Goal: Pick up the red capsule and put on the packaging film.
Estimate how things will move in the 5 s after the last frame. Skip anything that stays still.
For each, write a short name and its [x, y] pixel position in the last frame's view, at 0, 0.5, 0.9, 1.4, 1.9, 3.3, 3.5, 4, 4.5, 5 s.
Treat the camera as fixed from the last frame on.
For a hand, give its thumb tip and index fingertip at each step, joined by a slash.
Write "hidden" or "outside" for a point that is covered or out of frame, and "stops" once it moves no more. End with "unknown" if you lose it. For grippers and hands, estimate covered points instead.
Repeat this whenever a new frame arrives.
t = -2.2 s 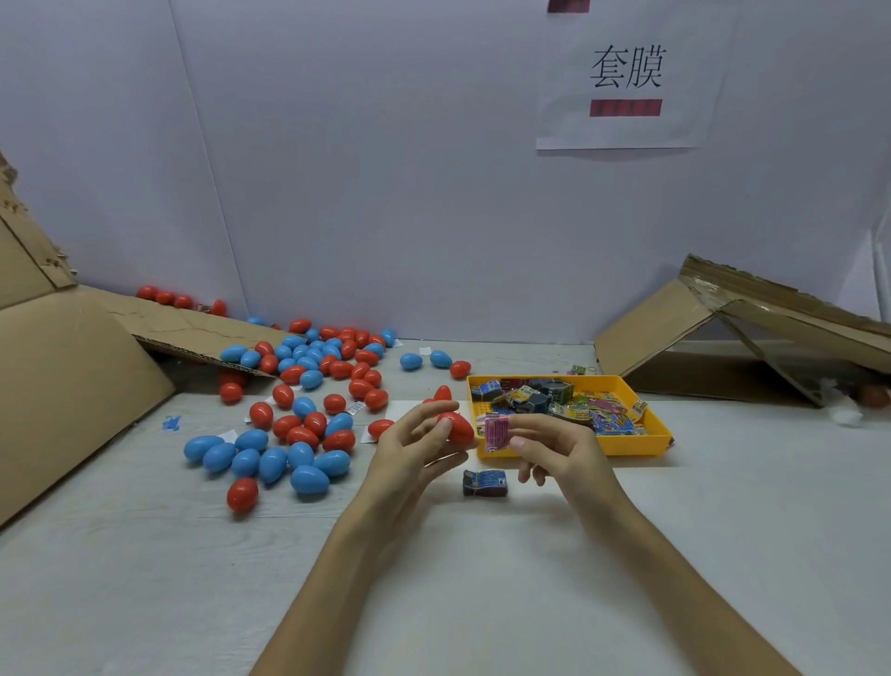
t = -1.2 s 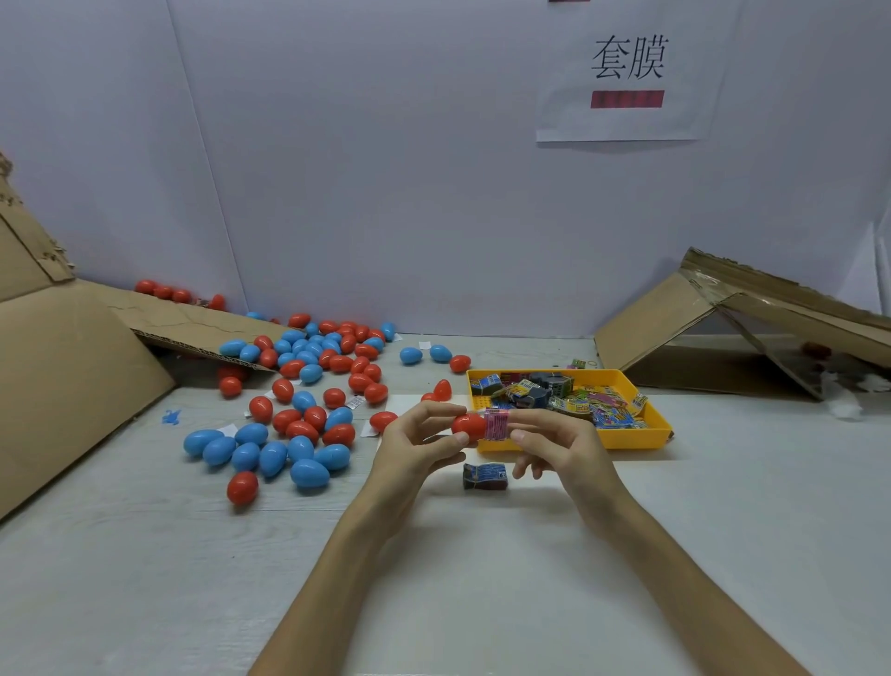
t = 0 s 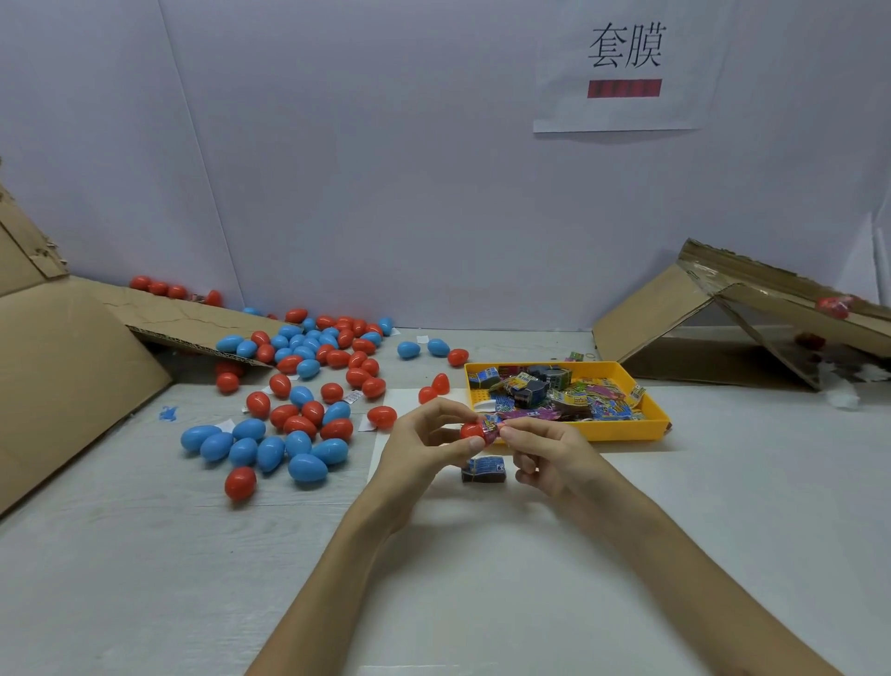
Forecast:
pink packaging film sleeve: [490, 429] [491, 431] [489, 432] [485, 411] [480, 404] [481, 412] [479, 410] [482, 418] stops
left hand: [487, 436]/[479, 419] [489, 442]/[480, 422] [492, 441]/[485, 420] [475, 422]/[476, 413] [473, 415]/[483, 411] [486, 418]/[501, 421] [484, 416]/[502, 414] [481, 419]/[500, 422] [484, 415]/[506, 418] [485, 420]/[507, 426]
right hand: [498, 434]/[489, 435] [495, 437]/[482, 436] [491, 439]/[487, 432] [481, 436]/[496, 425] [484, 439]/[496, 401] [485, 439]/[495, 392] [492, 429]/[494, 398] [490, 436]/[494, 404] stops

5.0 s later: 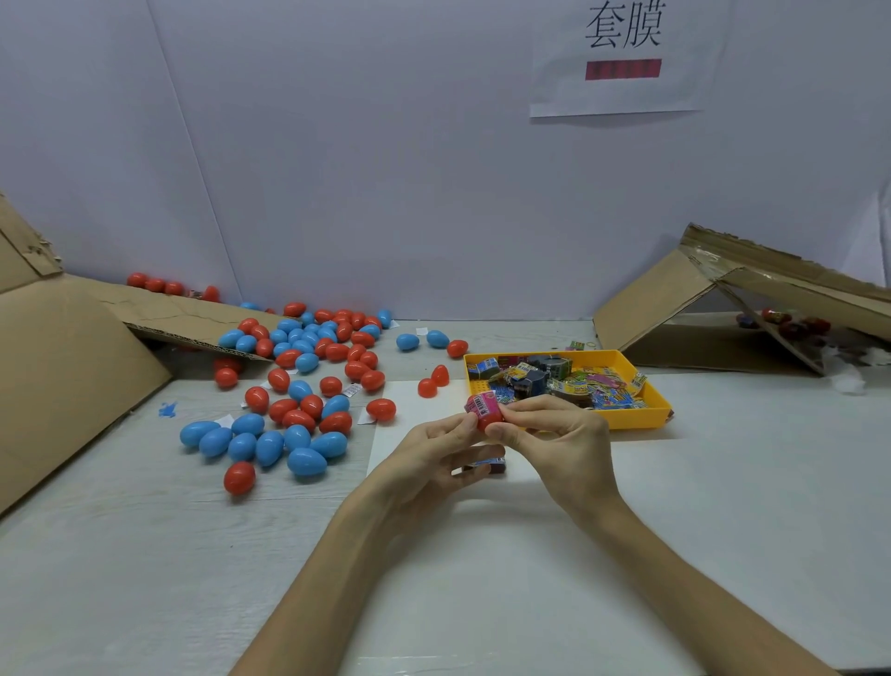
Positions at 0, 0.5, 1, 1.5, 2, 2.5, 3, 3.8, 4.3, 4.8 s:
red egg-shaped capsule: [484, 410] [484, 409] [487, 409] [482, 415] [481, 414] [484, 416] [481, 416] [483, 414] [542, 368] [725, 259]
pink packaging film sleeve: [486, 408] [485, 408] [487, 408] [481, 412] [479, 409] [481, 412] [480, 411] [482, 410] [545, 369] [725, 259]
left hand: [483, 411]/[506, 416] [489, 415]/[505, 411] [490, 411]/[506, 407] [479, 410]/[490, 387] [478, 411]/[490, 392] [480, 409]/[491, 393] [481, 415]/[491, 390] [482, 409]/[485, 386] [494, 457]/[492, 428] [484, 466]/[493, 445]
right hand: [492, 428]/[497, 399] [492, 424]/[496, 392] [489, 426]/[492, 393] [489, 422]/[490, 390] [489, 427]/[492, 395] [493, 428]/[495, 400] [486, 431]/[488, 393] [482, 427]/[486, 379] [558, 371]/[550, 363] [624, 277]/[606, 281]

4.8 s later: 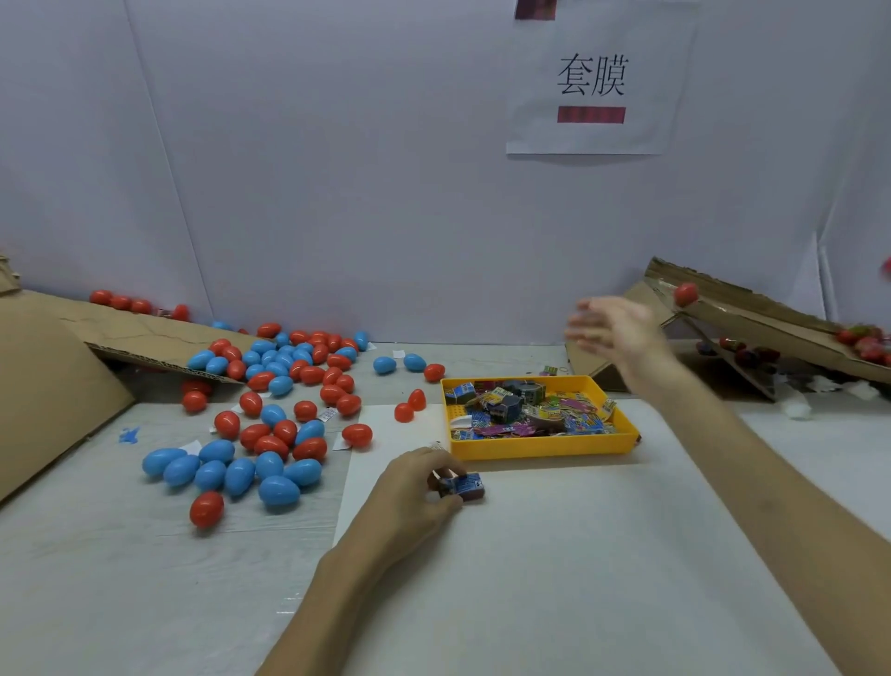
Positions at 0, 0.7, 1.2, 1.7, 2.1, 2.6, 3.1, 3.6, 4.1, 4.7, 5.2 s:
blue packaging film sleeve: [464, 482] [464, 486] [467, 490] [503, 492] [493, 458] [448, 465] [444, 455] [463, 445] [459, 450] stops
left hand: [461, 493]/[470, 471] [457, 499]/[461, 467] [460, 499]/[460, 469] [462, 498]/[465, 468] [454, 450]/[459, 444] [452, 452]/[458, 430] [441, 446]/[435, 418] [466, 457]/[461, 426] [450, 446]/[445, 421] [461, 449]/[454, 426] [441, 455]/[450, 426]
right hand: [594, 308]/[578, 311] [485, 488]/[461, 473] [484, 491]/[473, 482] [516, 481]/[506, 479] [499, 451]/[500, 449] [451, 457]/[445, 446] [456, 440]/[456, 448] [466, 438]/[466, 435] [456, 452]/[458, 438] [451, 455]/[454, 451] [456, 449]/[451, 436]

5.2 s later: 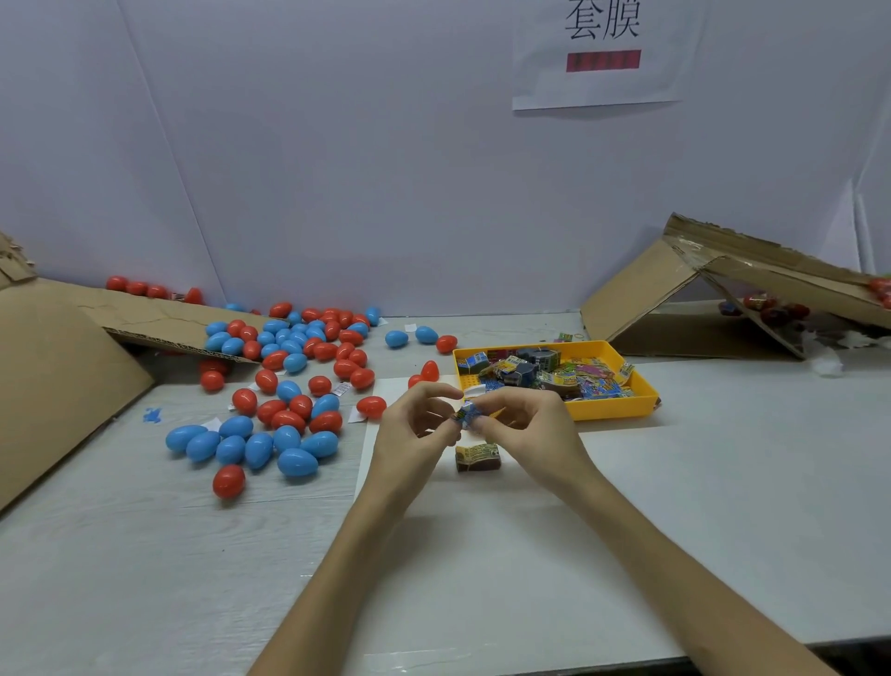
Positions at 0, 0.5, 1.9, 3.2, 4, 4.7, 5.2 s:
red egg-shaped capsule: [370, 407] [370, 407] [397, 416] [452, 404] [454, 410] stops
blue packaging film sleeve: [468, 414] [465, 420] [480, 416] [481, 396] [465, 406] stops
left hand: [455, 422]/[463, 394] [464, 418]/[467, 402] [407, 411]/[409, 397] [442, 387]/[453, 390] [450, 397]/[451, 394] [452, 399]/[453, 393] [459, 402]/[454, 401]
right hand: [469, 416]/[464, 403] [463, 419]/[465, 418] [481, 407]/[479, 402] [492, 394]/[485, 381] [469, 412]/[470, 407] stops

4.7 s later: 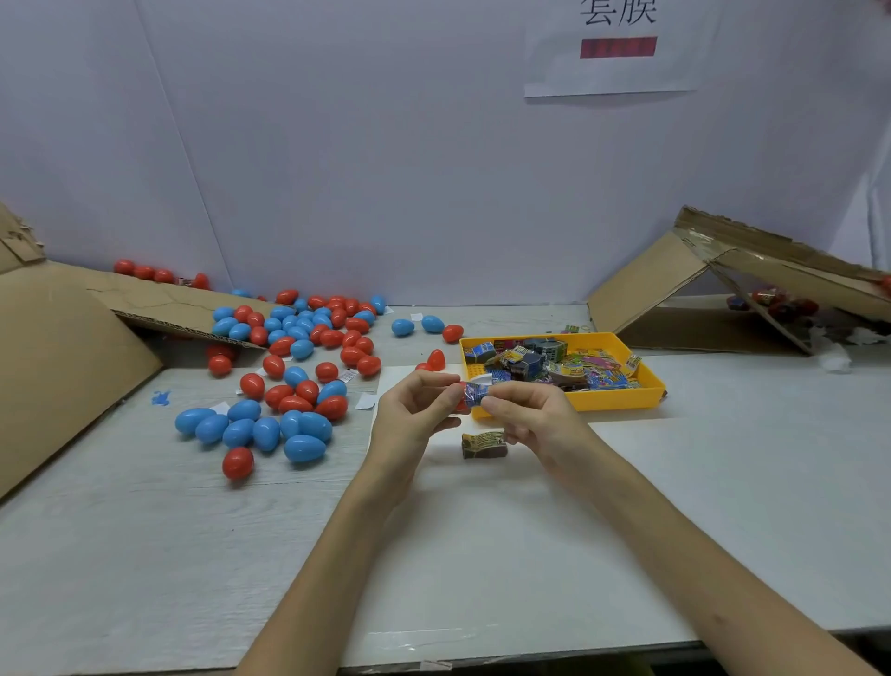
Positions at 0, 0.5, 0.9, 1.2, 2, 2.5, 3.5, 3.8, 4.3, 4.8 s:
blue packaging film sleeve: [475, 394] [476, 392] [478, 390] [470, 383] [465, 376] [469, 378] [468, 379] [468, 378] [467, 380] [466, 386]
left hand: [460, 386]/[461, 380] [468, 389]/[462, 388] [473, 392]/[468, 390] [463, 387]/[461, 387] [464, 386]/[473, 380] [469, 387]/[488, 379] [468, 379]/[497, 381] [469, 381]/[498, 382] [471, 390]/[490, 380] [467, 385]/[475, 367]
right hand: [479, 399]/[471, 398] [481, 400]/[476, 394] [468, 406]/[492, 384] [469, 404]/[476, 395] [473, 399]/[483, 358] [478, 399]/[489, 366] [479, 402]/[486, 370] [477, 400]/[484, 365] [474, 404]/[481, 365] [476, 404]/[476, 367]

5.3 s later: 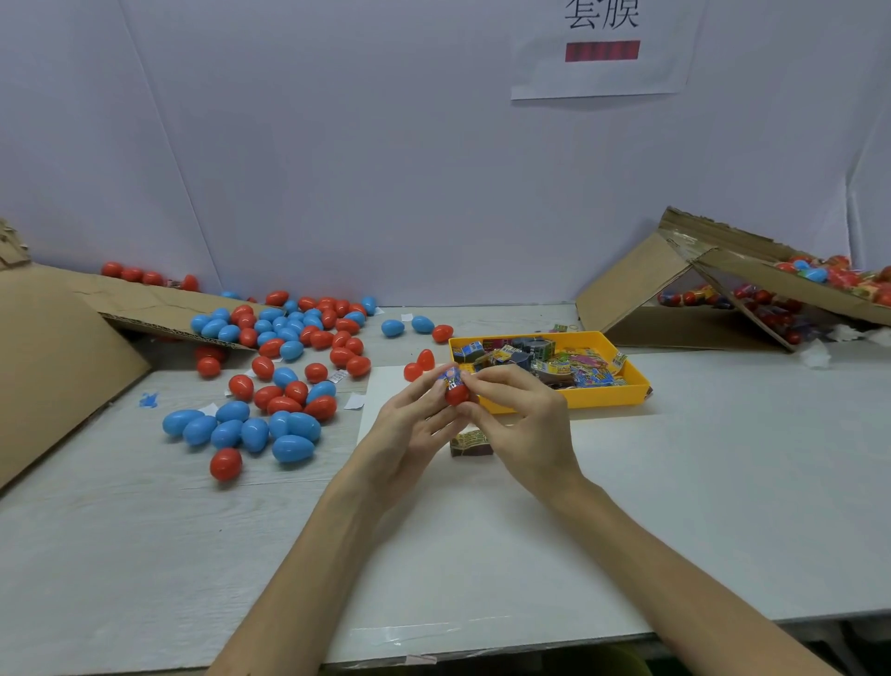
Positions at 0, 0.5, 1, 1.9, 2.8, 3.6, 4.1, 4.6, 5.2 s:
red egg-shaped capsule: [457, 390] [456, 393] [459, 393] [461, 396] [460, 396] [467, 395] [469, 395] [474, 385] [678, 211]
blue packaging film sleeve: [454, 378] [454, 381] [458, 383] [460, 386] [460, 389] [470, 388] [472, 389] [481, 385] [685, 205]
left hand: [450, 381]/[461, 364] [450, 385]/[463, 362] [470, 400]/[467, 370] [472, 404]/[472, 369] [471, 404]/[470, 367] [472, 400]/[481, 374] [472, 402]/[481, 374] [455, 388]/[464, 381] [474, 444]/[482, 420]
right hand: [463, 403]/[466, 365] [474, 385]/[474, 371] [476, 392]/[478, 395] [475, 392]/[477, 392] [478, 382]/[472, 380] [482, 380]/[470, 390] [484, 376]/[478, 377] [482, 381]/[484, 374] [644, 226]/[627, 231]

